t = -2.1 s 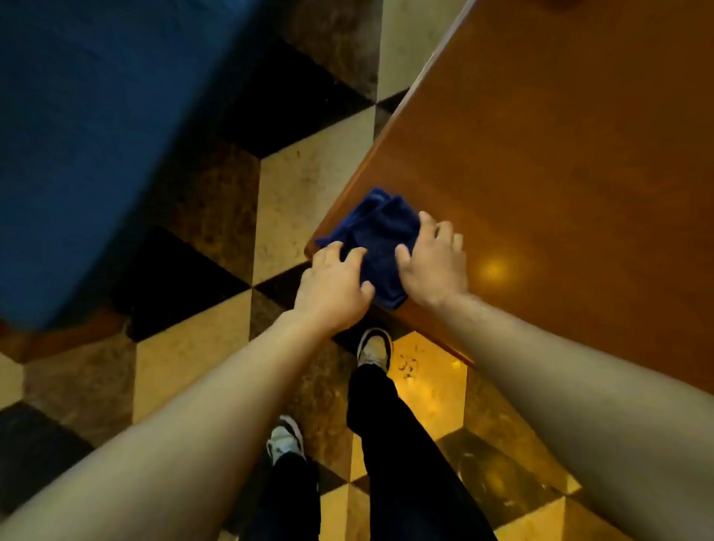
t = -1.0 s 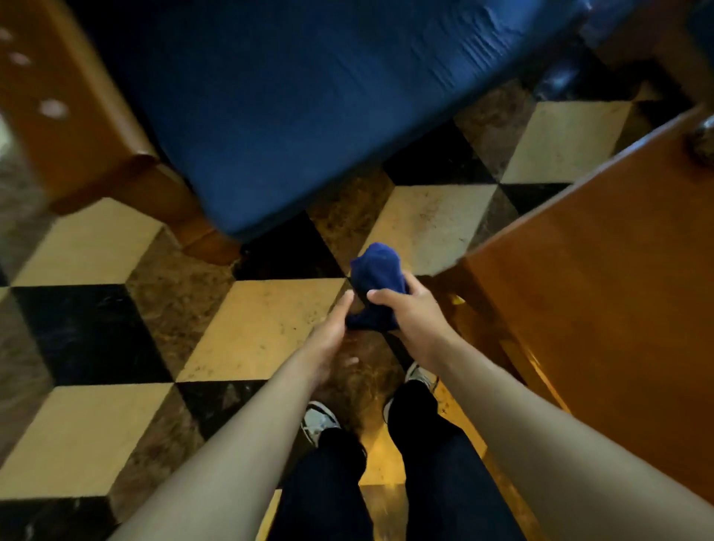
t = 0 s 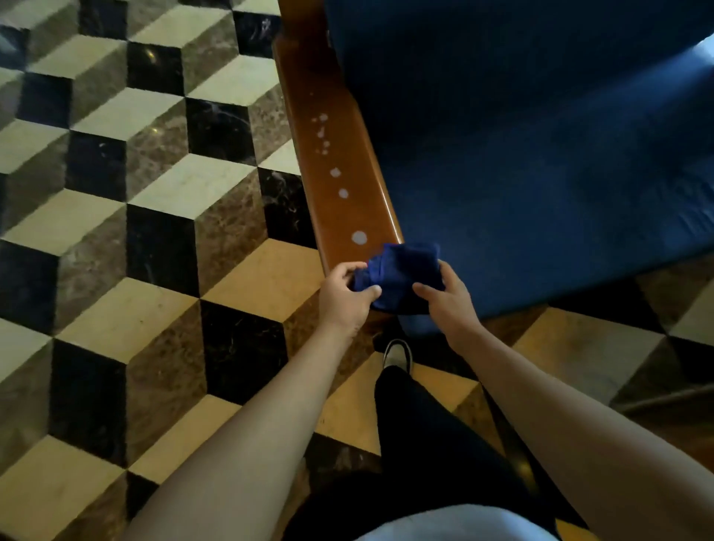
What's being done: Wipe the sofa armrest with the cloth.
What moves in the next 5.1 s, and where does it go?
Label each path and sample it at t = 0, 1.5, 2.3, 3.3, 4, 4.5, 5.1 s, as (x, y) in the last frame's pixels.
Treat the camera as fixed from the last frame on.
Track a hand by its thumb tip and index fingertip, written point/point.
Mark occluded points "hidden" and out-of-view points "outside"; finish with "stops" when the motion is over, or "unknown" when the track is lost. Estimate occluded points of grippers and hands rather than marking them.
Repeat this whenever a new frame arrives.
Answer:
blue cleaning cloth: (399, 274) (350, 256) (375, 236) (363, 160) (324, 111) (317, 95) (307, 105)
left hand: (376, 289)/(363, 267) (315, 211)/(327, 225) (302, 197)/(308, 195) (299, 136)/(308, 154) (281, 117)/(295, 127) (270, 98)/(282, 104) (268, 109)/(285, 125)
right hand: (414, 284)/(417, 261) (322, 255)/(343, 231) (370, 207)/(400, 208) (365, 122)/(377, 152) (305, 102)/(325, 88) (304, 80)/(331, 67) (285, 106)/(291, 82)

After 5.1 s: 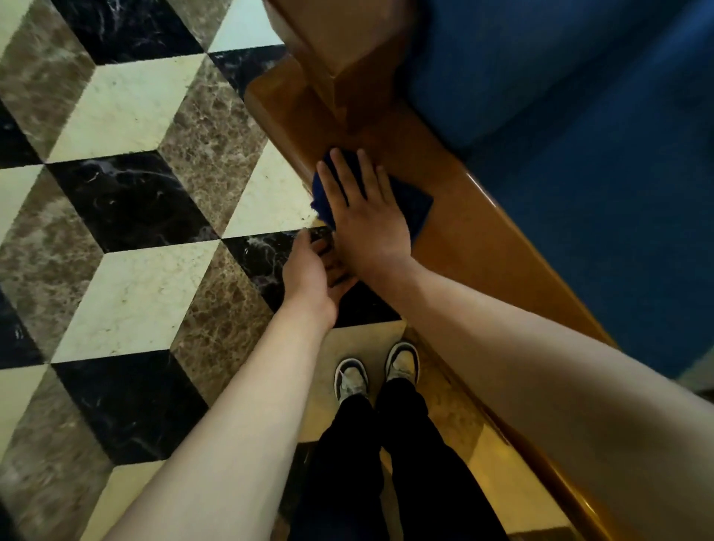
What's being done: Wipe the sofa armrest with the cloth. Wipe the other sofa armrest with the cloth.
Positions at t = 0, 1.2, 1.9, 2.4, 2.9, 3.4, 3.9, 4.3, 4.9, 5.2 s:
blue cleaning cloth: (374, 201) (694, 502) (630, 519) (477, 310) (349, 180) (334, 165) (177, 8) outside outside outside
left hand: (308, 232)/(337, 240) (533, 418)/(517, 432) (484, 414)/(493, 421) (367, 285)/(397, 295) (321, 229)/(354, 234) (269, 128)/(289, 135) outside/(202, 23) outside outside outside
right hand: (332, 214)/(329, 167) outside/(691, 451) (555, 493)/(573, 454) (416, 309)/(432, 252) (315, 191)/(299, 137) (306, 187)/(297, 127) (162, 7)/outside outside outside outside

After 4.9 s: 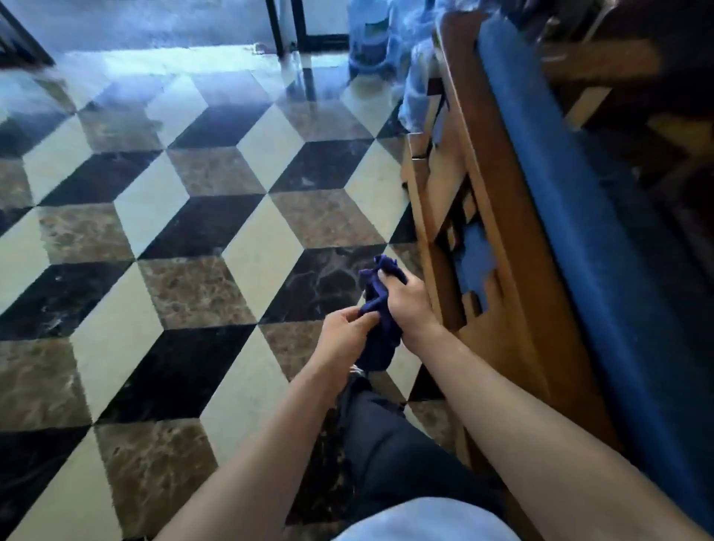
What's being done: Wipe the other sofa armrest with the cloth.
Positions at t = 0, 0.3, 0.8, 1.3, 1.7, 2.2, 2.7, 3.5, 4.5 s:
blue cleaning cloth: (379, 315) (370, 171) (372, 51) (422, 3) (474, 23) (489, 62) (530, 78) (575, 66) (582, 59)
left hand: (376, 307)/(388, 306) (362, 155)/(373, 149) (361, 33)/(373, 34) outside/(409, 0) (443, 31)/(442, 33) (488, 67)/(485, 69) (534, 61)/(523, 64) (557, 59)/(543, 75) (614, 50)/(601, 70)
right hand: (381, 264)/(371, 266) (377, 141)/(366, 145) (370, 32)/(375, 37) outside (467, 22)/(481, 25) (489, 59)/(508, 63) (537, 70)/(549, 85) (579, 57)/(596, 64) (577, 54)/(596, 60)

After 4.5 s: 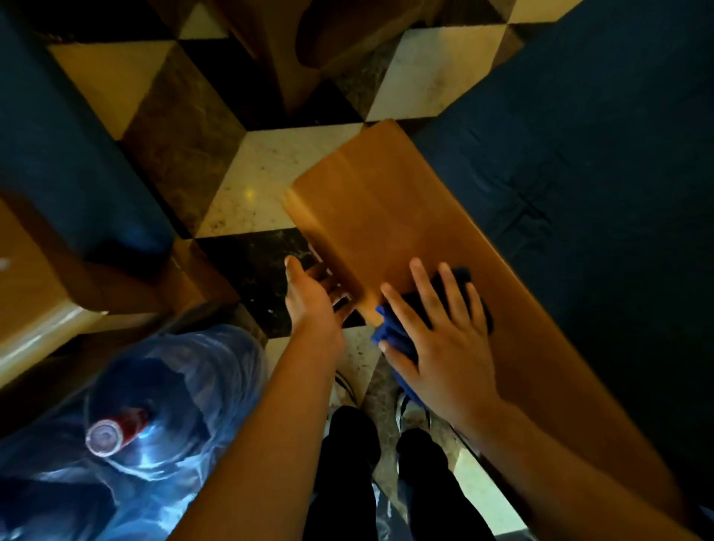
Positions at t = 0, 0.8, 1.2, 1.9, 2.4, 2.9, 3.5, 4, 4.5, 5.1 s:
blue cleaning cloth: (426, 323) (433, 257) (349, 233) outside (450, 530) (23, 427) outside outside (22, 383) (20, 365)
left hand: (289, 256)/(331, 262) (290, 234)/(322, 243) (292, 249)/(324, 246) outside (431, 508)/(429, 476) outside/(9, 407) outside outside/(38, 371) (19, 455)/(46, 400) outside/(33, 417)
right hand: (382, 343)/(387, 289) (414, 240)/(424, 206) (327, 259)/(326, 208) outside outside/(458, 451) outside outside outside (58, 379)/(41, 408) (72, 339)/outside

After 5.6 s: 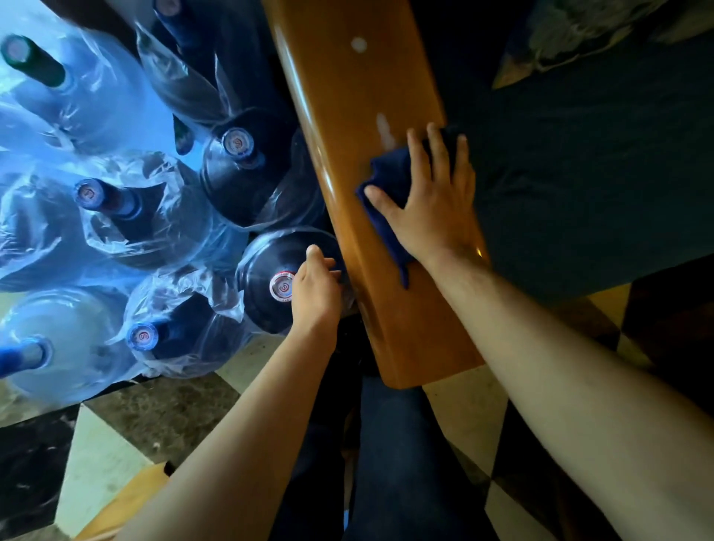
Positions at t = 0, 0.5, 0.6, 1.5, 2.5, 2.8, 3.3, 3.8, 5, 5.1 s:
blue cleaning cloth: (404, 195) (437, 264) (441, 182) (311, 109) outside (244, 3) (286, 58) (345, 236) (365, 33) (365, 14)
left hand: (314, 248)/(340, 263) (319, 219)/(342, 236) (321, 211)/(341, 226) (260, 187)/(304, 188) (256, 59)/(293, 80) (233, 47)/(269, 69) (209, 83)/(247, 91) (276, 255)/(314, 252) (276, 41)/(296, 63) (278, 46)/(299, 65)
right hand: (373, 185)/(419, 137) (417, 234)/(452, 192) (426, 151)/(458, 143) (296, 138)/(282, 84) outside outside (288, 58)/(270, 49) (320, 242)/(331, 222) (345, 21)/outside (347, 3)/outside

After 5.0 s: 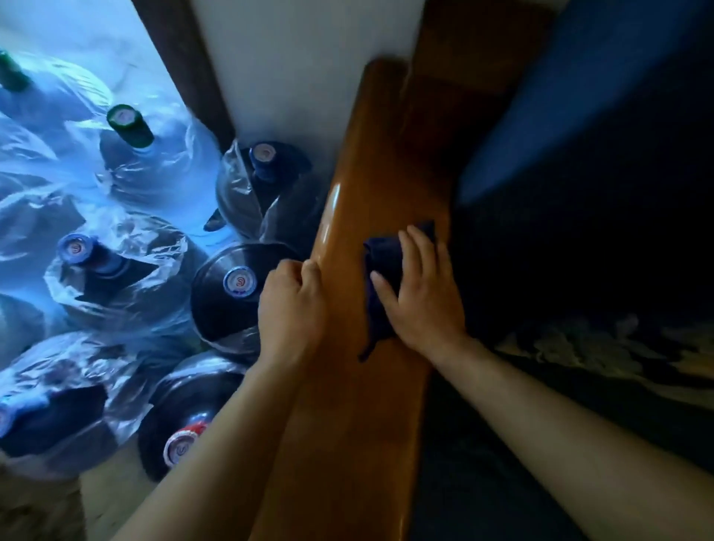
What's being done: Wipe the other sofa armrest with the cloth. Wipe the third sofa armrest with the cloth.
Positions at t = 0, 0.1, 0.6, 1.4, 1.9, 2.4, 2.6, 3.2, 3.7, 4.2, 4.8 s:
blue cleaning cloth: (390, 279) (400, 264) outside outside outside outside outside outside outside outside outside
left hand: (307, 256)/(316, 275) (306, 260)/(316, 281) (252, 480)/(263, 456) outside outside outside outside outside outside outside outside
right hand: (377, 266)/(407, 230) (387, 252)/(420, 218) (365, 531)/(402, 530) outside outside outside outside outside outside outside outside

